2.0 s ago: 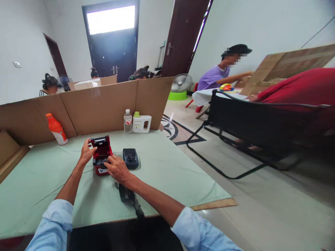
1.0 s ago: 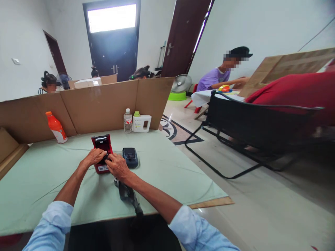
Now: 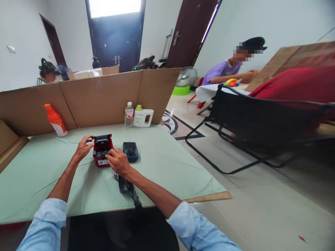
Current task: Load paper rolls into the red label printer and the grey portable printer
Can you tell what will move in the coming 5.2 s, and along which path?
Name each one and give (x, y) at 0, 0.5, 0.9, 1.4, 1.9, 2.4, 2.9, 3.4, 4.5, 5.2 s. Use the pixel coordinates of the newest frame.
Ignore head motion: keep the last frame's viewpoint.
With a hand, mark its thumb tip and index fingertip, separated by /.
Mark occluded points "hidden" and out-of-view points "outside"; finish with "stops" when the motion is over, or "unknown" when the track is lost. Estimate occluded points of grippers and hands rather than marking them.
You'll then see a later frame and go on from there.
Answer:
left hand: (93, 144)/(94, 136) (97, 159)/(97, 148) (98, 160)/(97, 148) (98, 160)/(98, 150) (100, 160)/(97, 147) (99, 161)/(95, 148) (100, 162)/(95, 149) (100, 162)/(94, 150) (102, 154)/(99, 151) (97, 153)/(100, 150)
right hand: (108, 159)/(106, 158) (106, 160)/(106, 156) (110, 160)/(109, 146) (111, 159)/(109, 148) (110, 159)/(108, 146) (108, 160)/(105, 147) (111, 160)/(109, 148) (112, 159)/(109, 152) (111, 160)/(107, 150) (109, 160)/(105, 151)

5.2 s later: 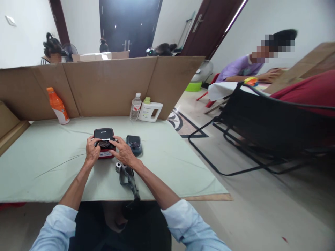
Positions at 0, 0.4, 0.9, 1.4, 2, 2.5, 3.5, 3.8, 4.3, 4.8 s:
red and black label printer: (105, 143) (104, 143) (104, 143) (103, 143) (103, 142) (103, 142) (69, 147) stops
grey portable printer: (134, 144) (134, 144) (134, 144) (134, 144) (134, 144) (134, 144) (134, 144) (134, 144) (133, 142) (112, 146)
left hand: (99, 143)/(101, 140) (100, 142)/(101, 141) (99, 144)/(102, 142) (99, 146)/(101, 140) (98, 148)/(97, 136) (102, 152)/(95, 135) (69, 154)/(57, 138) (93, 148)/(96, 135) (128, 150)/(130, 139) (109, 154)/(108, 142)
right hand: (110, 151)/(107, 142) (110, 151)/(108, 141) (111, 151)/(108, 141) (110, 150)/(107, 143) (110, 152)/(110, 136) (110, 152)/(109, 140) (79, 155)/(80, 144) (136, 132)/(137, 127) (136, 138)/(136, 146) (116, 143)/(115, 147)

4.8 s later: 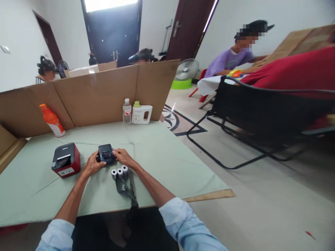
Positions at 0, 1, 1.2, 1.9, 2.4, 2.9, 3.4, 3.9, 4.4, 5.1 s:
left hand: (105, 163)/(103, 151) (100, 153)/(100, 153) stops
right hand: (112, 151)/(111, 155) (111, 164)/(111, 151) stops

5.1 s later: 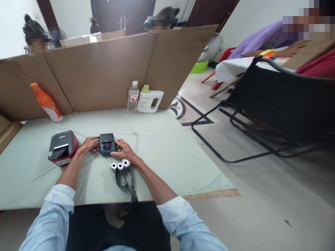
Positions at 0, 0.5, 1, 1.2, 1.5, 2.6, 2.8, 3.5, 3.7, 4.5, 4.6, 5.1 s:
nearly empty dark paper roll: hidden hidden (106, 144) (106, 144) (107, 143) (105, 136) (107, 134) (139, 157) (141, 161) (139, 159) stops
left hand: (100, 143)/(100, 137) (100, 145)/(100, 137) (101, 137)/(101, 133) (100, 131)/(99, 134) (101, 146)/(104, 139) (104, 139)/(105, 136) (105, 136)/(107, 133) (132, 155)/(142, 155) (135, 161)/(144, 160) (106, 166)/(112, 164) (102, 166)/(110, 162) (119, 165)/(125, 159)
right hand: (110, 154)/(110, 141) (111, 154)/(110, 141) (110, 154)/(110, 141) (110, 154)/(110, 140) (110, 152)/(110, 139) (106, 130)/(105, 134) (111, 128)/(110, 132) (150, 167)/(149, 169) (150, 173)/(149, 174) (146, 177)/(147, 170) (146, 177)/(147, 170) (146, 172)/(144, 166)

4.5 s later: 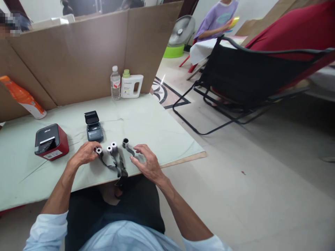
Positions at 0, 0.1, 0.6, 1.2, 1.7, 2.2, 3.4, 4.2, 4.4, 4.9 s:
white paper roll with dark tail: (110, 149) (110, 149) (110, 148) (104, 142) (94, 132) (93, 130) stops
left hand: (96, 154)/(101, 152) (92, 155)/(100, 151) (108, 151)/(113, 145) (99, 145)/(103, 142) (88, 136)/(91, 132) (87, 132)/(90, 129) (90, 131)/(92, 130) (91, 127)/(84, 118) (90, 130)/(87, 123) (89, 130)/(90, 127)
right hand: (132, 156)/(133, 150) (132, 156)/(132, 151) (131, 151)/(129, 146) (115, 144)/(113, 140) (96, 138)/(96, 134) (96, 141)/(94, 133) (98, 136)/(97, 136) (97, 137)/(96, 135) (97, 135)/(95, 130) (99, 128)/(96, 128)

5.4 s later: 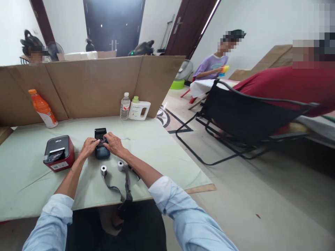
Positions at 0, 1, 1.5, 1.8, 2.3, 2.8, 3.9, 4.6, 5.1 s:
left hand: (100, 140)/(95, 147) (100, 145)/(100, 145) (99, 145)/(100, 146) (99, 145)/(100, 146) (98, 148)/(99, 147) (99, 148)/(100, 149) (98, 133)/(96, 129) (98, 150)/(101, 144) (101, 157)/(101, 146)
right hand: (105, 143)/(103, 138) (103, 145)/(103, 145) (102, 146)/(103, 146) (103, 147)/(103, 146) (102, 147)/(104, 148) (101, 149)/(102, 149) (101, 151)/(102, 154) (101, 154)/(102, 153) (105, 155)/(104, 150)

